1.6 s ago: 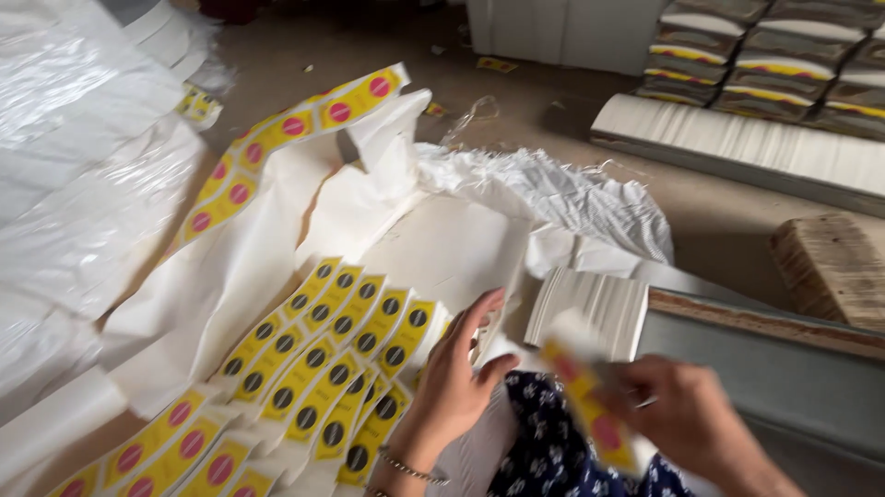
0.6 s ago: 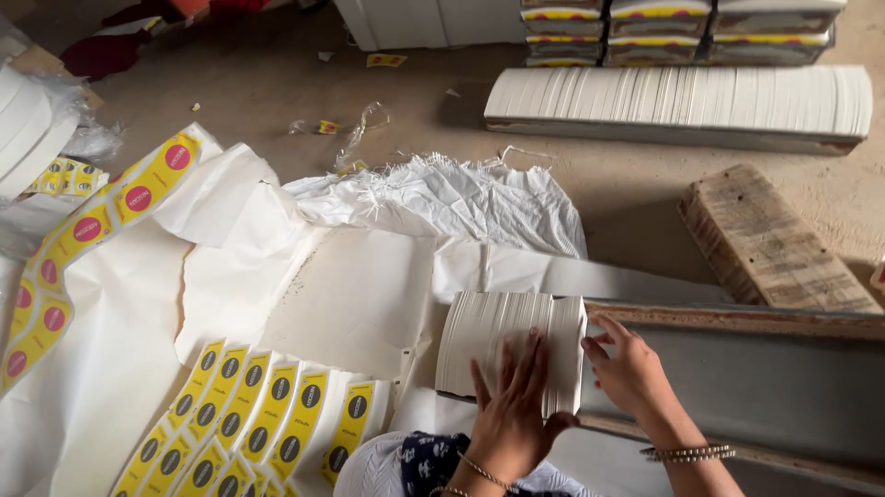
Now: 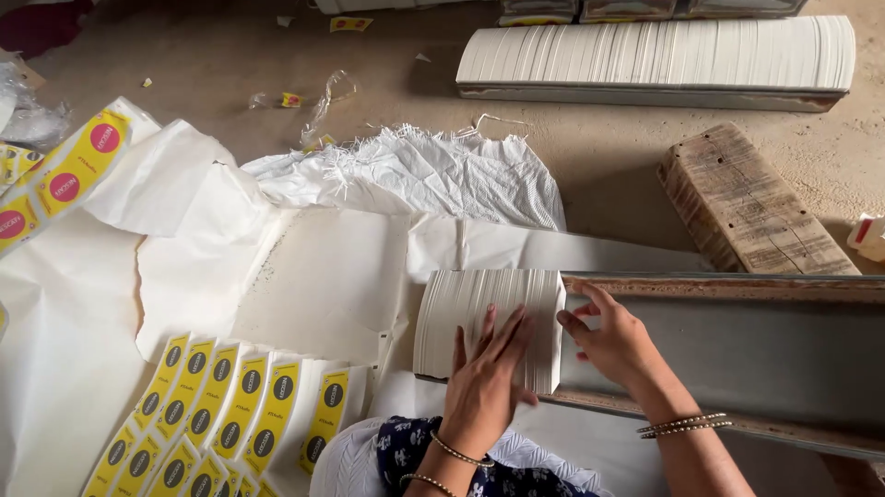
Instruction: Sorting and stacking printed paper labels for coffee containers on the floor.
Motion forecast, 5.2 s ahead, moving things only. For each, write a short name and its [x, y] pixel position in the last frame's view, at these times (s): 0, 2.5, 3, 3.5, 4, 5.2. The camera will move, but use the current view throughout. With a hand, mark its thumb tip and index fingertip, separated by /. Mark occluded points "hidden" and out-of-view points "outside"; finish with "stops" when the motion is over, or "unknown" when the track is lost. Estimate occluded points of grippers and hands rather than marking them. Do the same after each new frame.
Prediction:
left hand: [531, 389]/[529, 319] outside outside outside outside outside

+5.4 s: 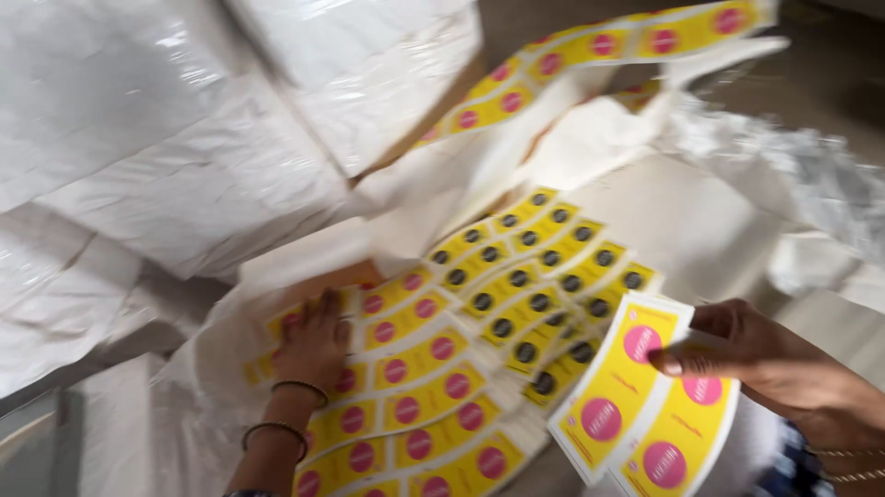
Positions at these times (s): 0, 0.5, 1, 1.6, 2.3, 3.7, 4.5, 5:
bundle of yellow labels with pink circles: [650, 400] outside outside outside [782, 451] [740, 443] [746, 451] outside
left hand: [351, 326]/[340, 293] outside outside outside [639, 412]/[646, 376] [716, 452]/[699, 376] [711, 441]/[704, 400] outside
right hand: [669, 367]/[659, 354] outside outside outside [799, 488]/[794, 420] [750, 479]/[770, 411] [772, 496]/[788, 437] outside

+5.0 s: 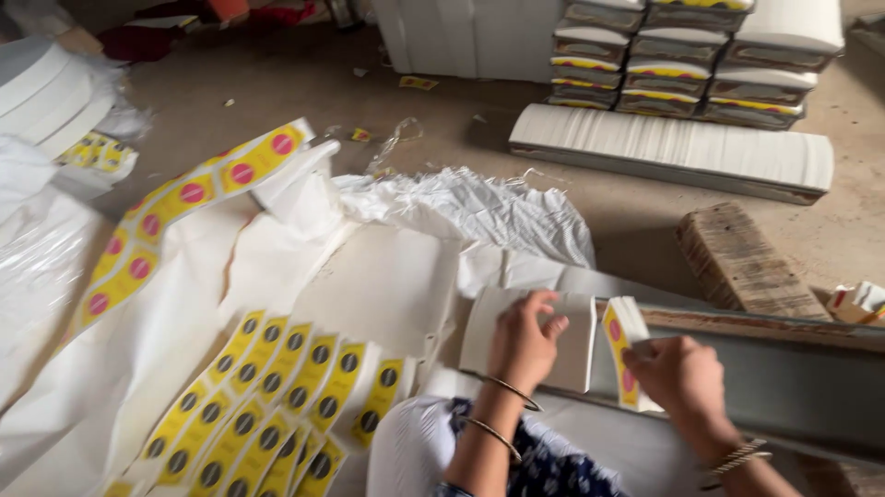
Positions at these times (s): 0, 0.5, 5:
bundle of yellow labels with pink circles: [629, 352] [611, 348] hidden
left hand: [561, 321]/[551, 299] [617, 394]/[583, 321] outside
right hand: [622, 357]/[635, 359] [623, 337]/[619, 328] unknown

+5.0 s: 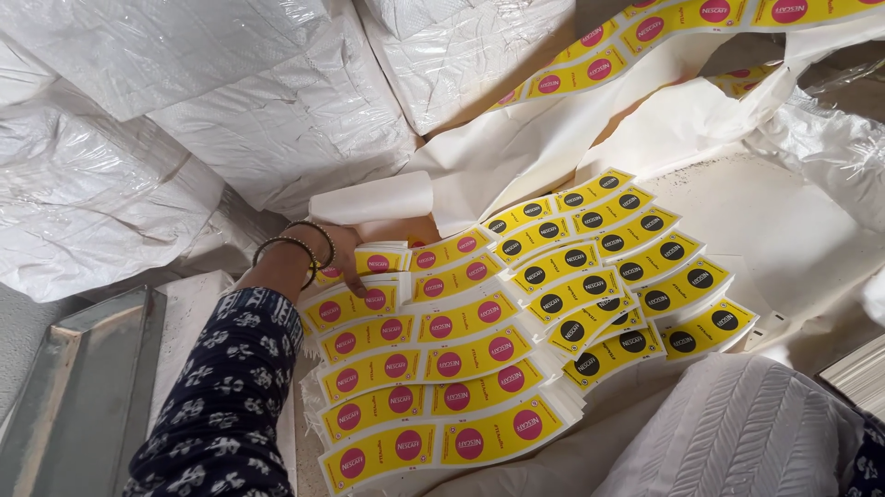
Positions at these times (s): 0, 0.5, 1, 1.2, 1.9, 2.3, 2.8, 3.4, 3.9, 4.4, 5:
bundle of yellow labels with pink circles: [355, 282] [399, 219] outside outside outside outside [787, 480] [798, 486] outside [840, 490] [790, 477]
left hand: [360, 303]/[347, 268] [409, 234]/[401, 213] outside/[806, 482] [793, 460]/[832, 491] outside outside [672, 448]/[659, 397] [697, 461]/[683, 391] [802, 427]/[771, 396] [819, 430]/[793, 391] [665, 400]/[686, 378]

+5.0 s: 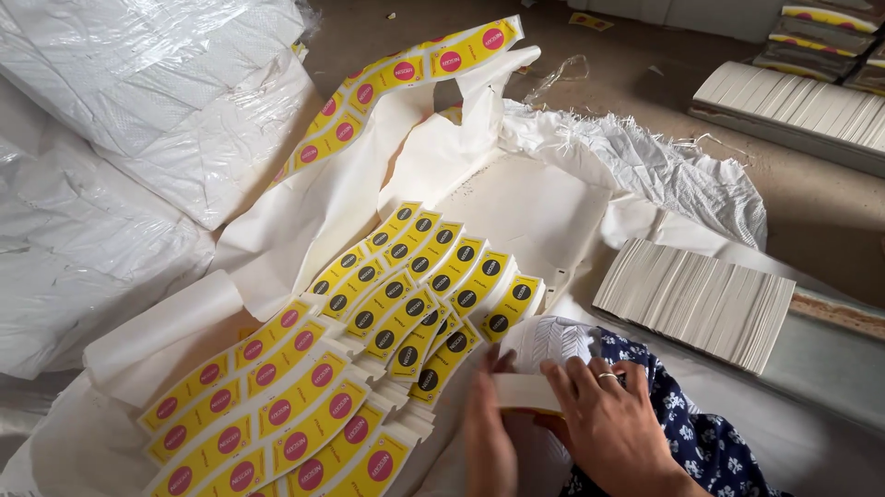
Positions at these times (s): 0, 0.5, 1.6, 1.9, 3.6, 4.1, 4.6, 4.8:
bundle of yellow labels with pink circles: [539, 393] [557, 394] [827, 328] [830, 329] hidden hidden hidden hidden
left hand: [459, 377]/[478, 349] [539, 404]/[528, 367] [814, 379]/[803, 304] [795, 381]/[798, 311] [393, 336]/[379, 318] [380, 371]/[328, 315] [363, 371]/[302, 304] [391, 430]/[329, 375]
right hand: [541, 418]/[546, 357] [574, 424]/[574, 368] [824, 304]/[840, 309] [829, 306]/[843, 304] unknown

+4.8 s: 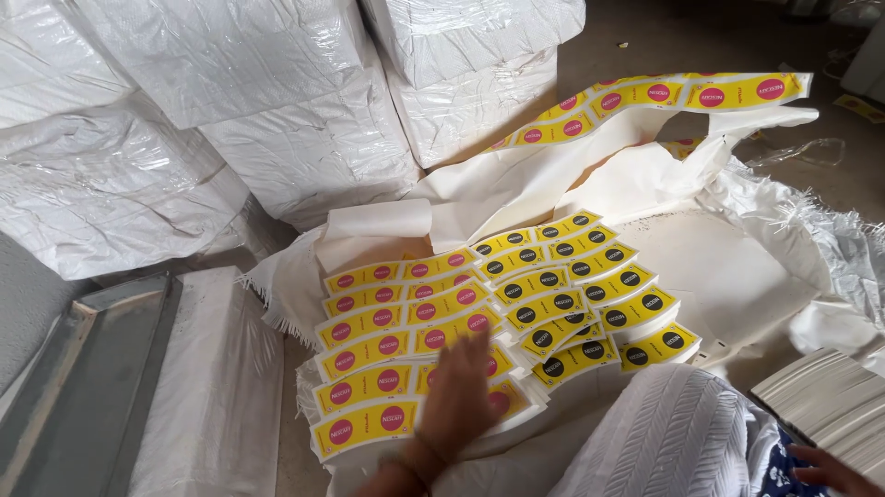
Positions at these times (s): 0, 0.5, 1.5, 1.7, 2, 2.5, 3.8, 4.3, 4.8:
bundle of yellow labels with pink circles: [447, 304] [447, 304] [447, 304] [447, 304] [471, 300] [476, 302] [438, 285] [476, 279] [452, 283]
left hand: [516, 396]/[484, 321] [515, 413]/[489, 365] [487, 348]/[475, 327] [488, 302]/[477, 286] [482, 321]/[479, 300] [457, 307]/[467, 293] [430, 285]/[435, 274] [461, 284]/[475, 261] [428, 346]/[407, 312]
right hand: [794, 469]/[785, 442] outside/[742, 453] [559, 418]/[563, 390] [517, 381]/[538, 356] [513, 383]/[530, 363] [521, 377]/[534, 366] [471, 318]/[481, 318] [449, 323]/[455, 312] [447, 316]/[455, 321]

